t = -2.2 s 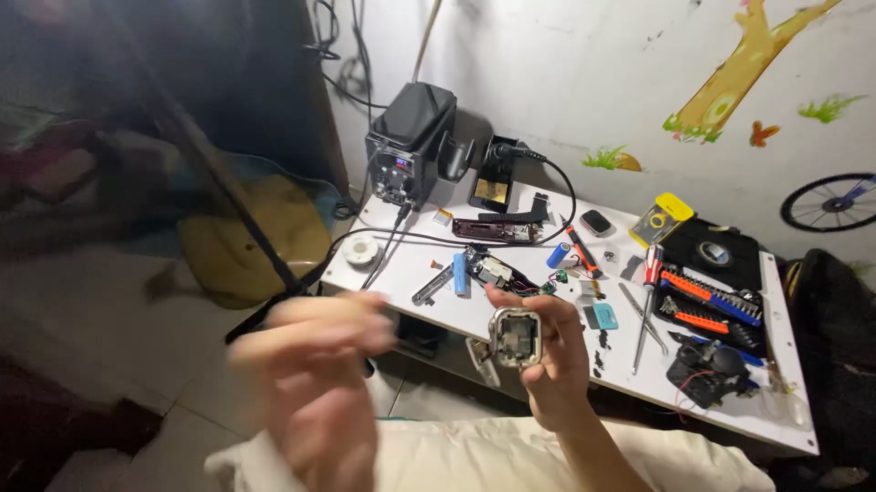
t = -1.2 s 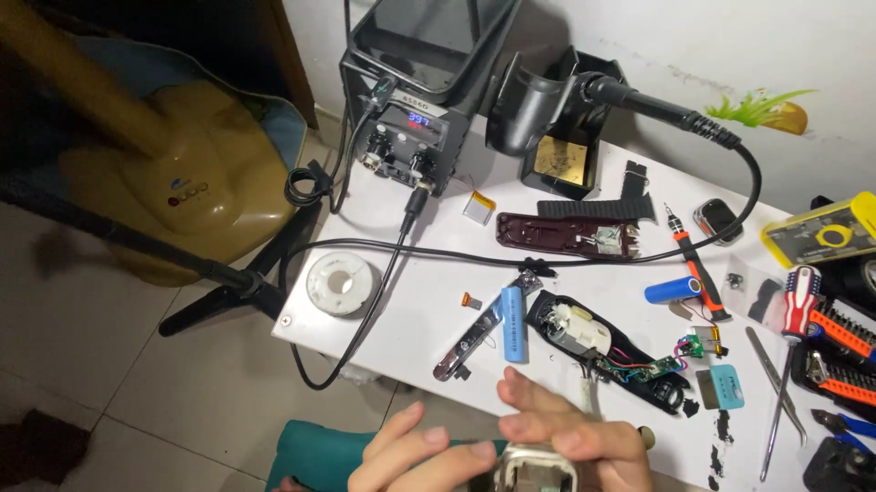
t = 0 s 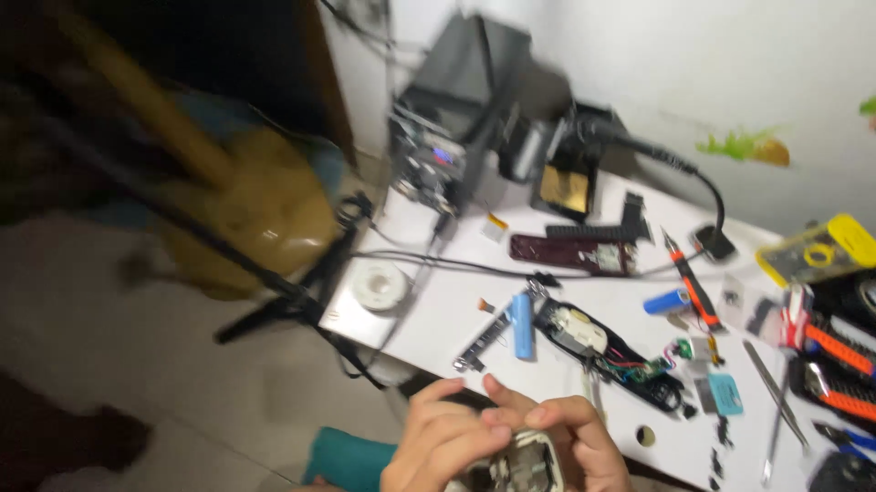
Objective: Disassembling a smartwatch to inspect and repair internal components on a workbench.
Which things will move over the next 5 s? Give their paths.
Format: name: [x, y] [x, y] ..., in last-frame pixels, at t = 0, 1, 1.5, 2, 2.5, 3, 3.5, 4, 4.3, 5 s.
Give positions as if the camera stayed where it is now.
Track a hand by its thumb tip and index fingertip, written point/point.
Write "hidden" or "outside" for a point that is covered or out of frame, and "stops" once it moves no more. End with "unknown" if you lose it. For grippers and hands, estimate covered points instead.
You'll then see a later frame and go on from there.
opened silver smartwatch body: [523, 466] [508, 388] [490, 417] [515, 450] outside outside [539, 476] [543, 475] [550, 483] [550, 487]
left hand: [472, 460]/[510, 426] outside/[507, 433] [495, 458]/[458, 385] outside/[478, 417] outside/[518, 460] outside/[530, 467] outside/[517, 445] [492, 477]/[513, 473] outside/[518, 487] outside
right hand: [545, 486]/[535, 429] [551, 368]/[536, 292] [523, 391]/[525, 407] outside outside outside/[556, 449] outside/[563, 430] outside/[546, 443] outside/[559, 458] outside/[564, 465]

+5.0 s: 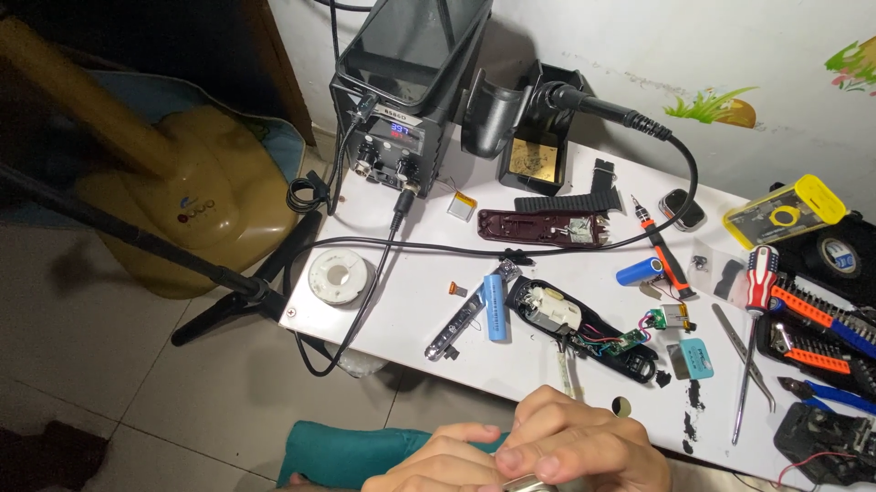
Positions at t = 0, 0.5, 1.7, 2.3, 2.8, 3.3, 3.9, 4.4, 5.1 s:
opened silver smartwatch body: [526, 487] [528, 488] [528, 491] [513, 482] [502, 482] [502, 482] [506, 479] [514, 482] [517, 482]
left hand: outside outside outside [483, 473]/[500, 462] [473, 485]/[491, 435] [466, 486]/[500, 443] outside/[498, 442] outside/[493, 435] outside/[495, 438]
right hand: outside/[539, 463] outside/[549, 473] outside/[548, 476] outside/[509, 446] [539, 487]/[517, 490] outside [543, 476]/outside [600, 490]/[572, 491] [596, 455]/[580, 457]

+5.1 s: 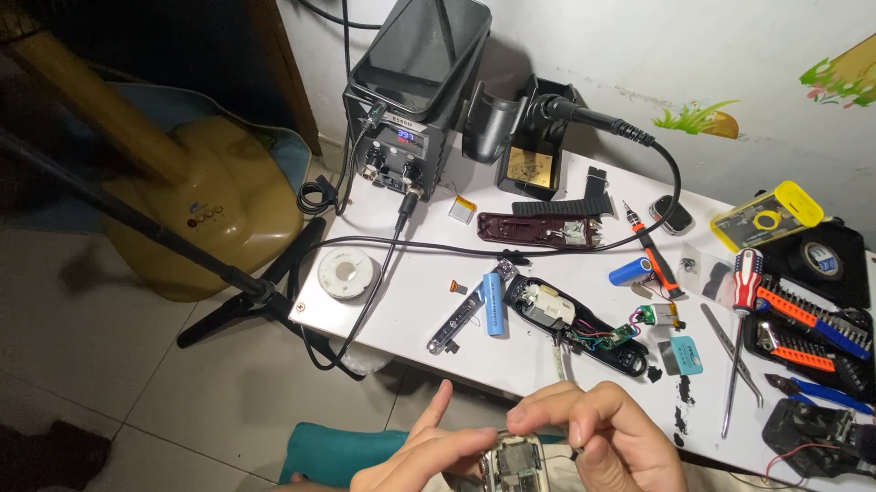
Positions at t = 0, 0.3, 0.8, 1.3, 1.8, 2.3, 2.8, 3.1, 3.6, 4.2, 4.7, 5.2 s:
opened silver smartwatch body: [517, 465] [506, 461] [499, 466] [499, 466] [500, 467] [512, 470] [522, 479] [530, 483] [528, 487] [532, 491] outside outside
left hand: [483, 484]/[497, 425] [469, 480]/[480, 424] [461, 488]/[473, 421] [468, 491]/[473, 422] outside/[473, 424] [477, 491]/[487, 428] [484, 483]/[495, 443] [479, 491]/[503, 463] [485, 491]/[509, 475] [500, 486]/[518, 472] outside/[519, 472] outside/[522, 481]
right hand: [591, 438]/[577, 443] [579, 439]/[566, 440] [574, 443]/[560, 443] [575, 446]/[561, 446] [576, 450]/[563, 450] [599, 489]/[583, 481] outside/[515, 434] outside/[528, 459] outside/[544, 481] outside/[547, 480] outside/[547, 484] outside

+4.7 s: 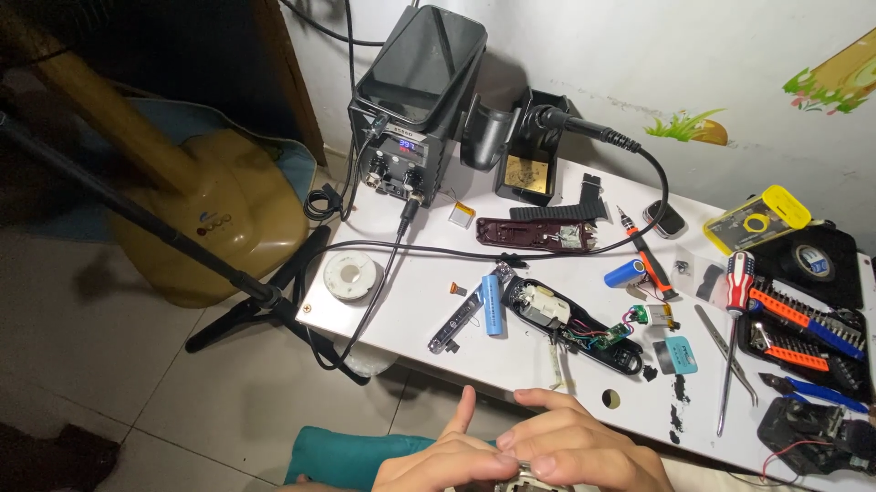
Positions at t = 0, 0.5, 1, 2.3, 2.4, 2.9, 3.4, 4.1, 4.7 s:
opened silver smartwatch body: [524, 484] [528, 489] [533, 488] [520, 476] [520, 474] [512, 478] [509, 481] [497, 473] outside
left hand: [495, 487]/[514, 461] outside/[517, 468] outside/[516, 463] [533, 480]/[534, 452] [537, 484]/[538, 442] [516, 481]/[525, 444] [499, 472]/[525, 440] outside/[516, 424] outside/[550, 472]
right hand: outside/[540, 470] outside/[548, 482] outside/[544, 475] [518, 462]/[495, 450] [512, 459]/[504, 405] [511, 467]/[514, 427] [507, 463]/[512, 431] [528, 468]/[491, 413] [529, 487]/[523, 434]

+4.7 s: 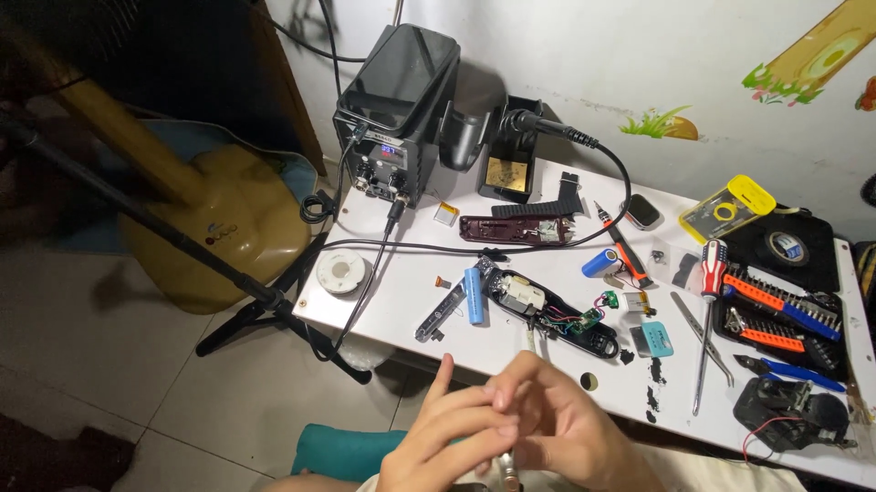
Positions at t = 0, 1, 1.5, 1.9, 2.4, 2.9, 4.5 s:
left hand: [496, 487]/[520, 432] outside/[526, 473] outside outside outside outside [488, 487]/outside
right hand: [507, 453]/[504, 408] outside/[530, 472] outside/[536, 491] unknown

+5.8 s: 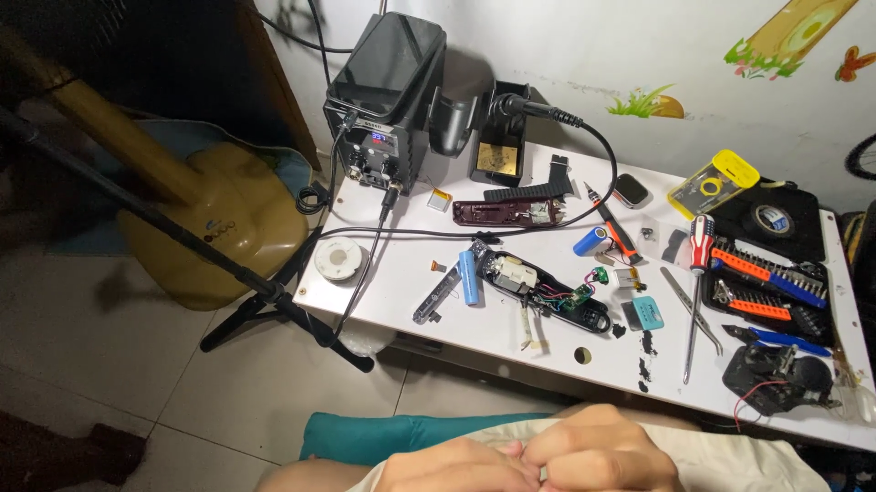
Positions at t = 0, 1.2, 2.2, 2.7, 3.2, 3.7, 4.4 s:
opened silver smartwatch body: hidden [520, 476] [487, 407] [466, 400] [457, 417] [475, 423] [483, 410]
left hand: outside [502, 468]/[524, 462] [500, 436]/[454, 396] [480, 425]/[432, 352] [452, 446]/[440, 356] [465, 444]/[464, 382] [469, 432]/[452, 429]
right hand: outside/[551, 489] [558, 491]/[537, 473] [502, 415]/[523, 399] [492, 417]/[494, 387] [490, 425]/[475, 401] [492, 441]/[493, 410] [520, 419]/[510, 397]

